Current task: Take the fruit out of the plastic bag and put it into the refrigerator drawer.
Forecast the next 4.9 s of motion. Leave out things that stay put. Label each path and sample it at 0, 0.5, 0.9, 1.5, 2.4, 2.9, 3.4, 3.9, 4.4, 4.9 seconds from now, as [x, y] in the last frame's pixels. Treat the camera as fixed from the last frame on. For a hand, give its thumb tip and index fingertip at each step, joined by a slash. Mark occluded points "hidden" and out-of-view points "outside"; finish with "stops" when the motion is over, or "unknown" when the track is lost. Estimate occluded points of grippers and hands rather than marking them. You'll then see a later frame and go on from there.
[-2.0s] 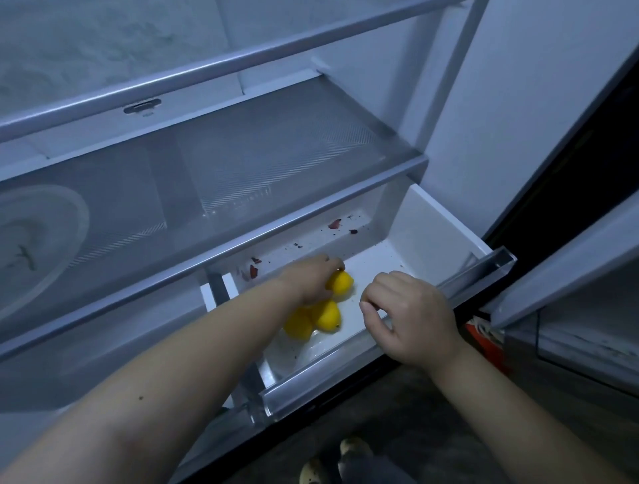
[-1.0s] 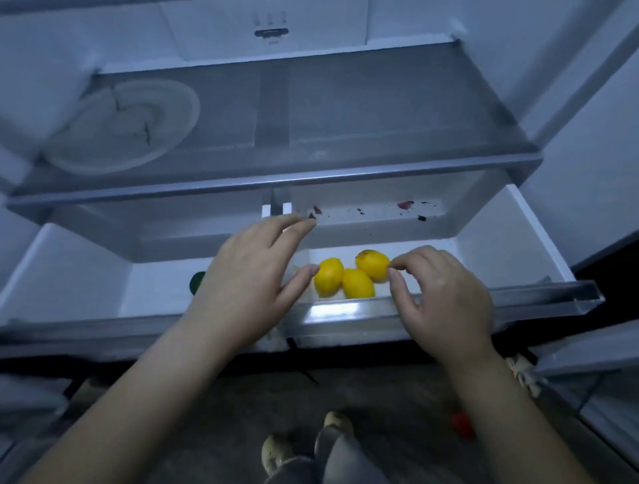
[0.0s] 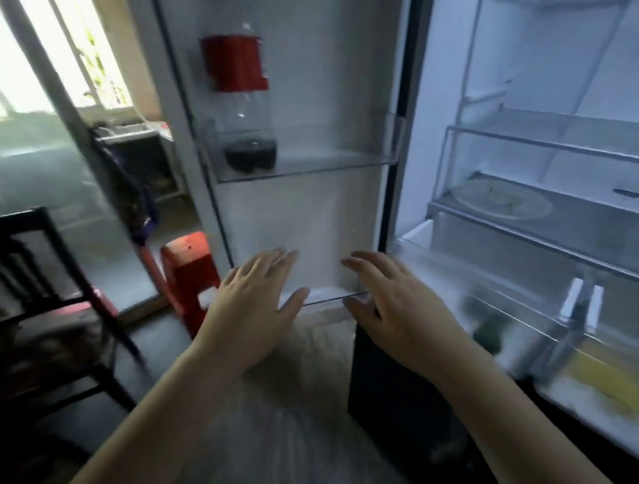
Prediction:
left hand: [306, 286]/[294, 253] outside outside outside outside outside outside outside outside outside
right hand: [340, 293]/[337, 252] outside outside outside outside outside outside outside outside outside

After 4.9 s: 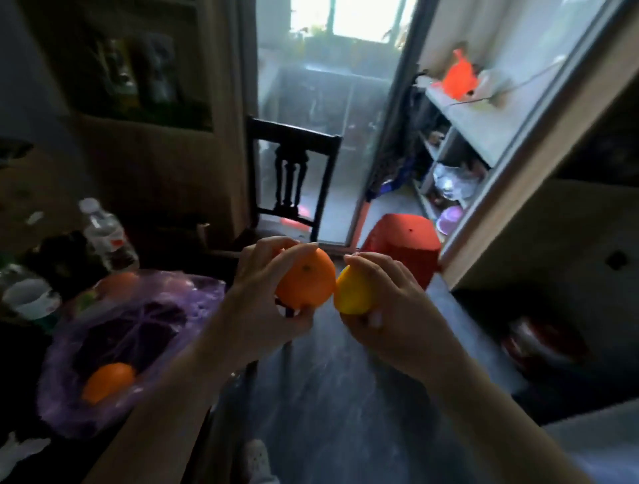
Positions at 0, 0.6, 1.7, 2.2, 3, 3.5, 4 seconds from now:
yellow lemon: [355, 289] outside hidden hidden hidden hidden hidden
orange: [306, 277] outside hidden hidden hidden hidden hidden
left hand: [310, 313]/[313, 247] outside unknown
right hand: [342, 312]/[347, 256] outside unknown

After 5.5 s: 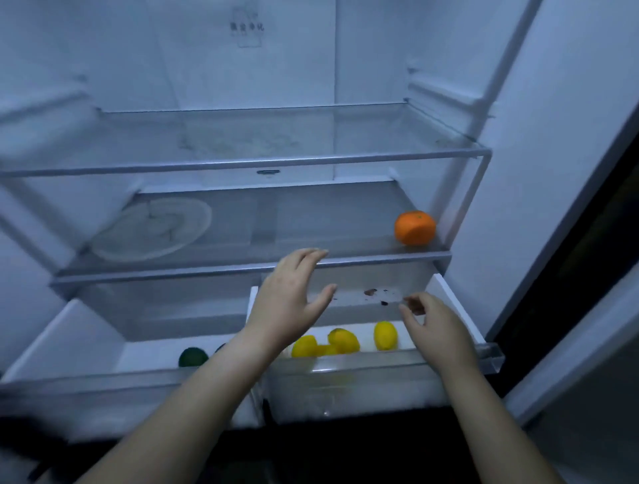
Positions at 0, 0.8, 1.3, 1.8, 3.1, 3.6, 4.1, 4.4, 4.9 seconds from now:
left hand: [333, 284]/[324, 252] outside unknown
right hand: [402, 306]/[404, 304] [111, 418]/[120, 378] unknown

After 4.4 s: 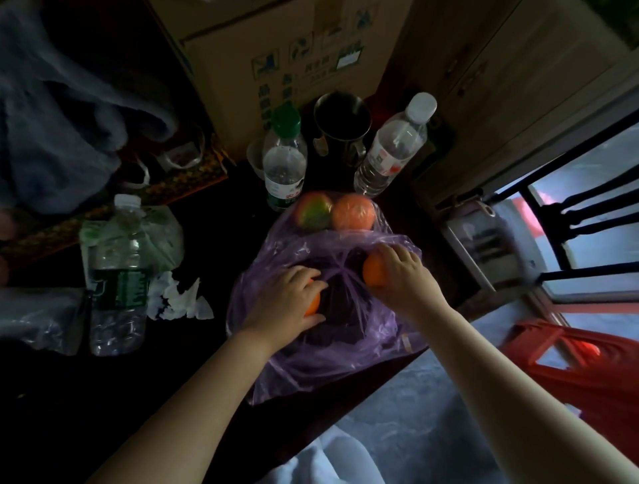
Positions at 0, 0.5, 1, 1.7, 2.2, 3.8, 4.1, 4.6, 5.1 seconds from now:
orange: [309, 299] [303, 312] [303, 314] [304, 315] [308, 299] hidden hidden hidden hidden
orange: [377, 269] [357, 288] [372, 274] [382, 279] [364, 286] hidden hidden hidden hidden
purple plastic bag: [329, 294] [308, 294] [315, 291] [337, 296] stops
left hand: [321, 321]/[322, 287] [315, 331]/[315, 295] [315, 333]/[315, 299] [305, 346]/[312, 295] [321, 329]/[318, 273] unknown
right hand: [367, 286]/[376, 242] [351, 309]/[355, 261] [350, 303]/[342, 274] [382, 303]/[378, 258] [347, 308]/[366, 260] unknown

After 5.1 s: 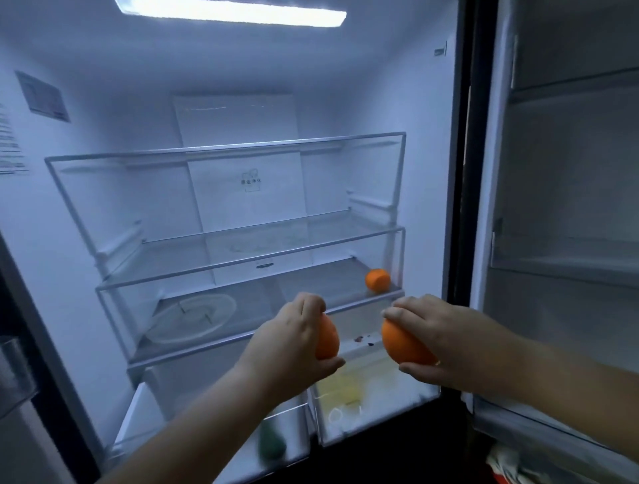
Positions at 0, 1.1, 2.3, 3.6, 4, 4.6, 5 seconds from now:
orange: [323, 337] [328, 286] [319, 271] hidden hidden hidden hidden
orange: [407, 340] [351, 284] [350, 275] hidden hidden hidden hidden
left hand: [348, 353]/[327, 304] [336, 290]/[332, 269] [330, 286]/[315, 264] unknown
right hand: [398, 372]/[382, 319] [348, 291]/[346, 267] [345, 286]/[342, 263] unknown

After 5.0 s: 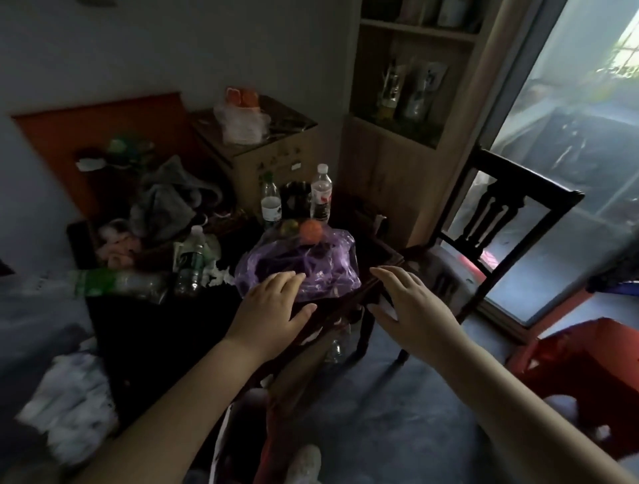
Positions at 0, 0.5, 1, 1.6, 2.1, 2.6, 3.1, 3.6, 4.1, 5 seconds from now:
orange: [310, 232] [310, 232] [310, 232] [310, 232] [312, 231] [312, 245] [316, 255] [314, 261] [311, 259] [434, 221]
green-red tomato: [289, 229] [289, 229] [289, 229] [289, 229] [291, 232] [293, 235] [296, 238] [293, 239] [291, 241] [395, 196]
purple plastic bag: [300, 261] [300, 261] [300, 261] [301, 249] [304, 239] [300, 248] stops
left hand: [315, 302]/[303, 271] [295, 265]/[286, 262] [300, 262]/[295, 260] [300, 246]/[296, 232] [300, 233]/[297, 213] [302, 245]/[299, 222] [292, 250]/[297, 237] [294, 248]/[294, 230] [288, 250]/[291, 229] [398, 212]/[410, 180]
right hand: [368, 304]/[372, 266] [324, 259]/[321, 239] [310, 253]/[309, 242] [308, 244]/[310, 225] [310, 230]/[310, 212] [307, 241]/[308, 224] [308, 250]/[308, 232] [308, 255]/[309, 238] [303, 256]/[306, 236] [406, 216]/[441, 189]

